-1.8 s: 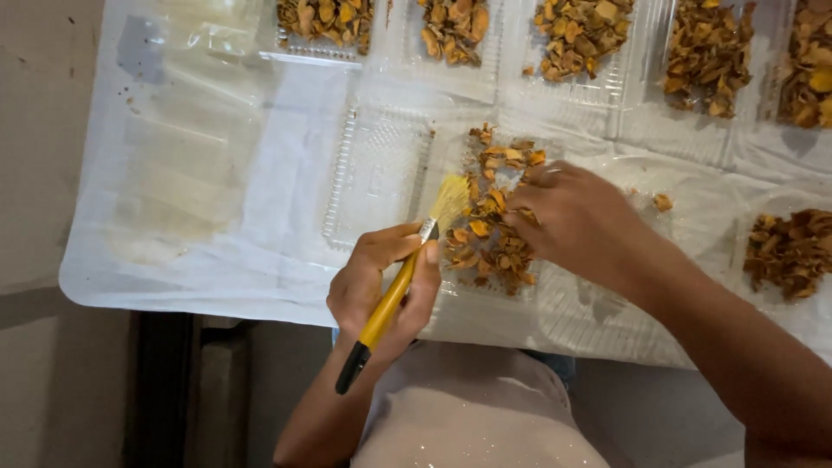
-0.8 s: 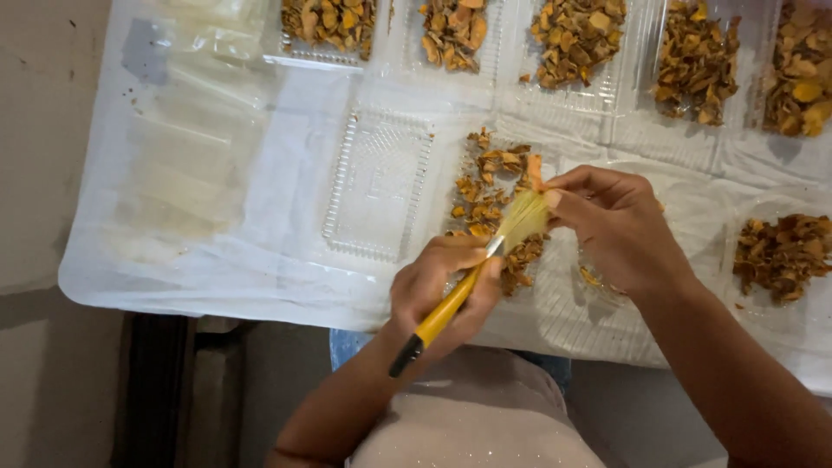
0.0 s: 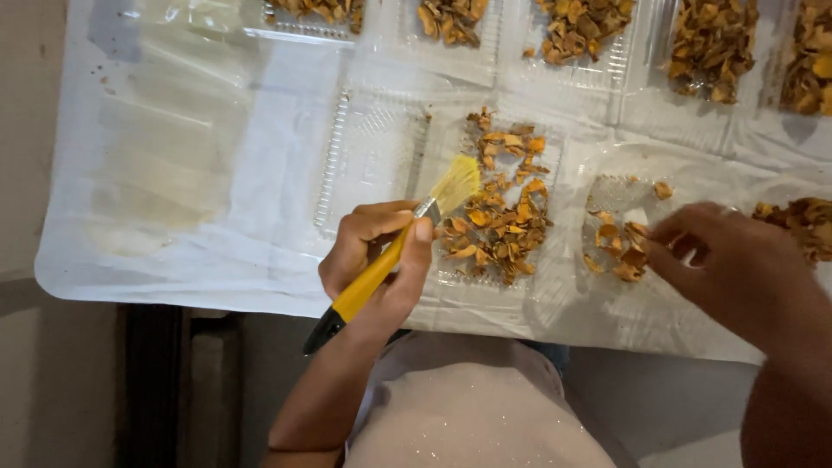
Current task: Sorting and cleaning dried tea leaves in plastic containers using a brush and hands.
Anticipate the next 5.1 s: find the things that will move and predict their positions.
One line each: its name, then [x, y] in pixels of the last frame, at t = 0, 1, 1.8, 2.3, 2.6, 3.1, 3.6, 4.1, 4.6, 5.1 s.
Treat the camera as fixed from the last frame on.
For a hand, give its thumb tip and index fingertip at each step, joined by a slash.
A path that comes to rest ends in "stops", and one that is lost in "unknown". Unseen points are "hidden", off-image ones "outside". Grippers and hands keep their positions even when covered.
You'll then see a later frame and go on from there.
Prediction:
yellow-handled brush: [391, 255] [473, 295] [414, 282] [460, 292] [454, 286] [420, 272] [437, 302] [448, 279] [422, 276] [451, 303]
dried orange leaf piece: hidden hidden hidden [534, 200] [540, 220] hidden hidden hidden hidden hidden
dried orange leaf piece: hidden hidden hidden hidden hidden hidden [530, 226] [565, 225] hidden hidden
left hand: [426, 228]/[410, 231] [499, 279]/[486, 267] [444, 253]/[426, 251] [485, 270]/[470, 269] [483, 264]/[482, 268] [451, 247]/[432, 243] [465, 280]/[448, 272] [475, 259]/[478, 263] [453, 252]/[433, 245] [473, 275]/[462, 275]
right hand: [656, 247]/[657, 243] [547, 231]/[543, 223] [516, 242]/[525, 249] [545, 225]/[533, 198] [559, 241]/[551, 213] [552, 270]/[553, 242] [540, 236]/[531, 215] [588, 226]/[574, 228] [536, 258]/[541, 238] [558, 246]/[541, 238]

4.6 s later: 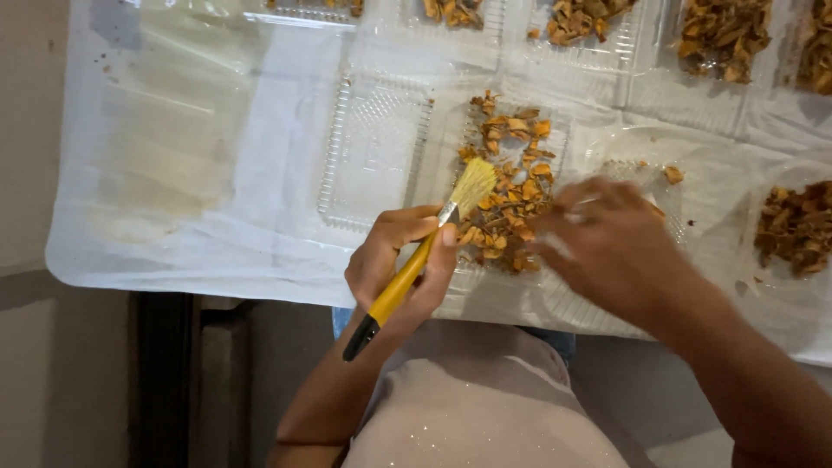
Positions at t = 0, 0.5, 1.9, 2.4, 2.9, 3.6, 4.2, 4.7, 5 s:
yellow-handled brush: [420, 257] [450, 285] [416, 248] [468, 290] [426, 259] [420, 271] [427, 277] [471, 275] [456, 269]
dried orange leaf piece: hidden hidden hidden [544, 200] [621, 218] hidden hidden hidden hidden
dried orange leaf piece: hidden hidden hidden hidden hidden hidden [516, 198] [544, 188] [540, 205]
left hand: [451, 233]/[431, 227] [471, 257]/[460, 256] [445, 227]/[433, 217] [468, 277]/[485, 278] [455, 232]/[452, 242] [447, 244]/[433, 243] [460, 250]/[444, 250] [496, 261]/[484, 261] [482, 245]/[483, 250]
right hand: [538, 242]/[543, 222] [560, 229]/[543, 221] [514, 234]/[505, 217] [545, 214]/[540, 193] [644, 229]/[644, 212] [513, 203]/[517, 198] [523, 213]/[526, 204] [539, 220]/[546, 209] [554, 226]/[558, 217]

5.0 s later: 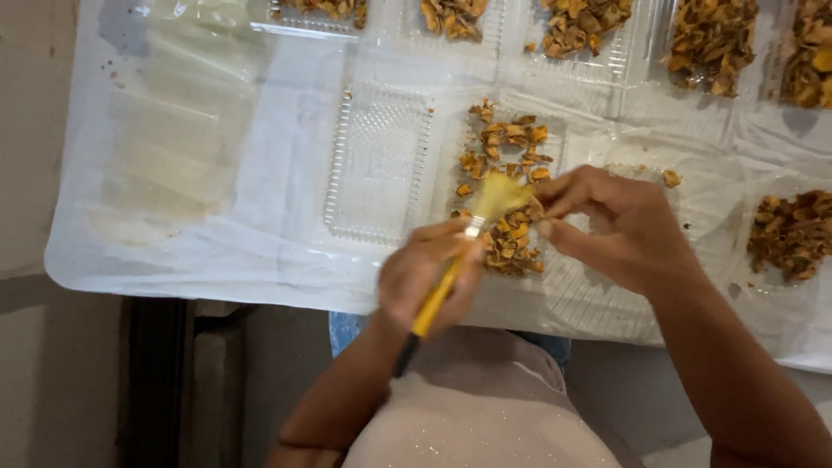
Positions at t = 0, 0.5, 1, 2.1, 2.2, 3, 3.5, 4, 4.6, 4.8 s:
yellow-handled brush: [454, 270] [408, 260] [403, 265] [423, 257] [414, 260] [450, 273] [427, 257] [420, 262] [454, 287] [484, 275]
dried orange leaf piece: hidden hidden hidden hidden hidden [536, 192] [633, 247] hidden hidden hidden
left hand: [479, 247]/[480, 252] [437, 227]/[414, 230] [436, 239]/[420, 240] [453, 228]/[431, 225] [446, 230]/[424, 228] [468, 255]/[479, 242] [457, 227]/[438, 228] [450, 233]/[430, 231] [490, 260]/[474, 253] [510, 257]/[495, 252]
right hand: [550, 228]/[553, 219] [567, 230]/[555, 204] [514, 193]/[511, 194] [583, 226]/[591, 209] [553, 198]/[547, 184] [553, 193]/[549, 193] [644, 237]/[661, 229] [534, 188]/[540, 193] [539, 206]/[534, 192] [547, 204]/[544, 191]

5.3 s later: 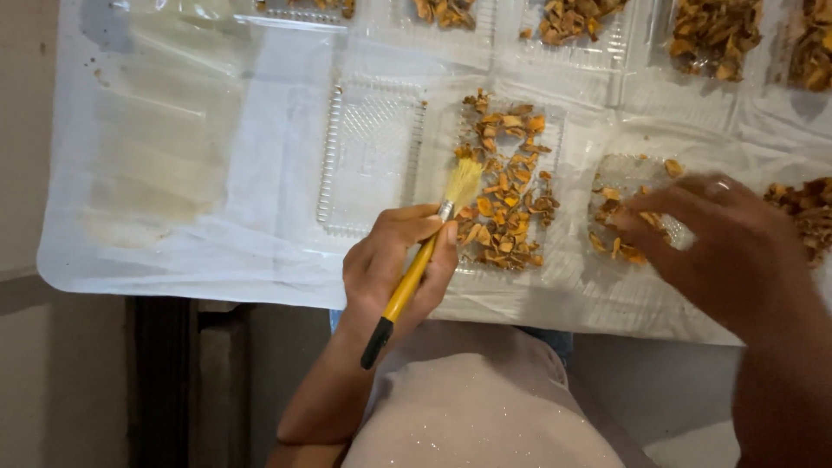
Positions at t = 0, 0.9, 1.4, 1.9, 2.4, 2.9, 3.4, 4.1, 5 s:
yellow-handled brush: [421, 261] [415, 271] [460, 285] [422, 245] [412, 250] [436, 308] [431, 274] [433, 266] [428, 268]
dried orange leaf piece: hidden [492, 199] [537, 195] hidden hidden hidden hidden hidden hidden
dried orange leaf piece: hidden hidden hidden hidden [473, 228] [534, 211] [600, 226] hidden hidden
left hand: [452, 231]/[434, 227] [448, 239]/[436, 239] [487, 258]/[468, 256] [447, 220]/[436, 218] [440, 226]/[429, 219] [469, 278]/[452, 301] [463, 245]/[443, 244] stops
right hand: [616, 227]/[625, 212] [501, 204]/[499, 204] [543, 199]/[531, 197] [593, 241]/[603, 228] [486, 242]/[487, 238] [541, 219]/[537, 211] [616, 237]/[621, 229] [507, 310]/[502, 304] [529, 334]/[513, 311]

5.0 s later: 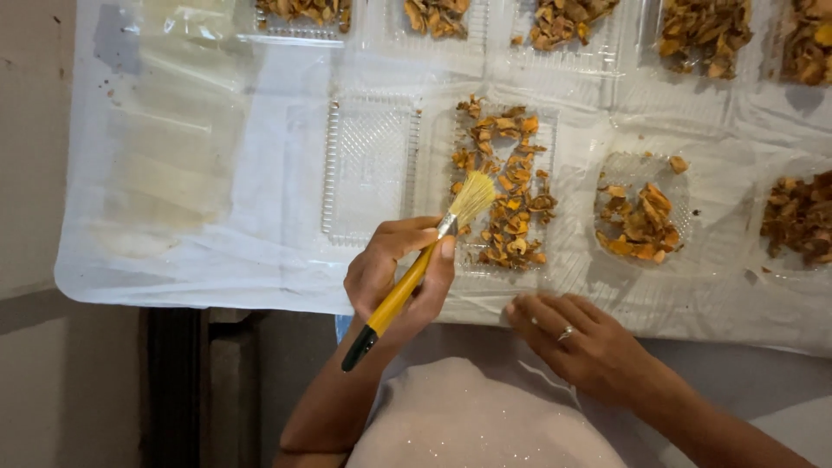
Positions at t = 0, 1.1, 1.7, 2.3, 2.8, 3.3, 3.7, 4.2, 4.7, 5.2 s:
yellow-handled brush: [419, 268] [433, 285] [436, 261] [427, 277] [470, 262] [506, 258] [418, 267] [398, 266] [454, 292] [454, 283]
dried orange leaf piece: hidden hidden [510, 127] [532, 149] [554, 146] [556, 172] [660, 204] hidden hidden hidden
dried orange leaf piece: hidden hidden hidden hidden hidden hidden hidden hidden [528, 194] [555, 196]
left hand: [450, 241]/[429, 239] [466, 257]/[462, 255] [458, 236]/[448, 232] [457, 253]/[445, 245] [501, 235]/[481, 230] [531, 244]/[513, 233] [451, 232]/[448, 241] [425, 230]/[407, 231] [455, 263]/[456, 293] [489, 250]/[478, 272]
right hand: [528, 335]/[510, 312] [665, 198]/[662, 198] [525, 140]/[514, 114] [539, 163]/[531, 154] [564, 156]/[552, 154] [557, 182]/[558, 167] [675, 203]/[675, 197] [504, 235]/[478, 214] [533, 208]/[526, 201] [567, 212]/[560, 197]

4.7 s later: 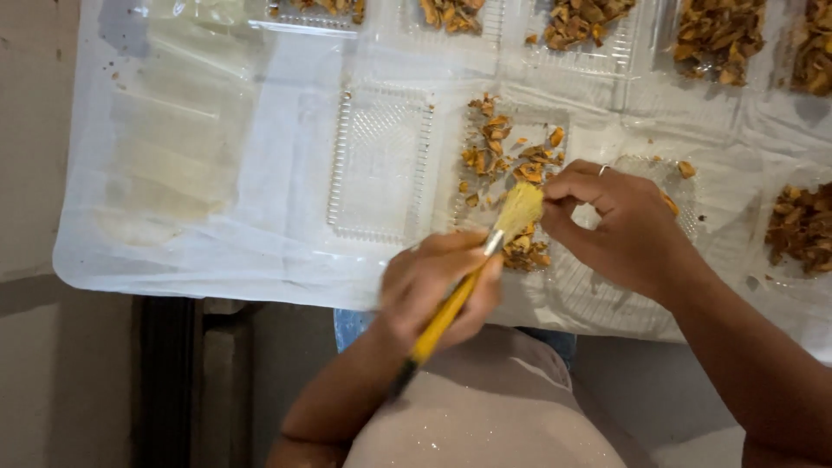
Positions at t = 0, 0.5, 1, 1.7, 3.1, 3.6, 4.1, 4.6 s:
yellow-handled brush: [467, 287] [469, 278] [407, 249] [400, 265] [419, 259] [489, 254] [461, 260] [436, 253]
dried orange leaf piece: [542, 192] [570, 195] hidden hidden hidden hidden hidden hidden
dried orange leaf piece: hidden hidden hidden hidden hidden [561, 183] [616, 200] hidden
left hand: [468, 258]/[469, 288] [505, 246]/[493, 268] [437, 221]/[422, 220] [436, 239]/[420, 234] [449, 228]/[433, 228] [503, 232]/[496, 242] [494, 236]/[482, 230] [466, 225]/[451, 223]
right hand: [546, 207]/[539, 200] [581, 212]/[574, 197] [641, 234]/[660, 229] [522, 231]/[513, 219] [520, 186]/[524, 180] [566, 189]/[550, 170] [628, 202]/[615, 197] [536, 215]/[528, 196]

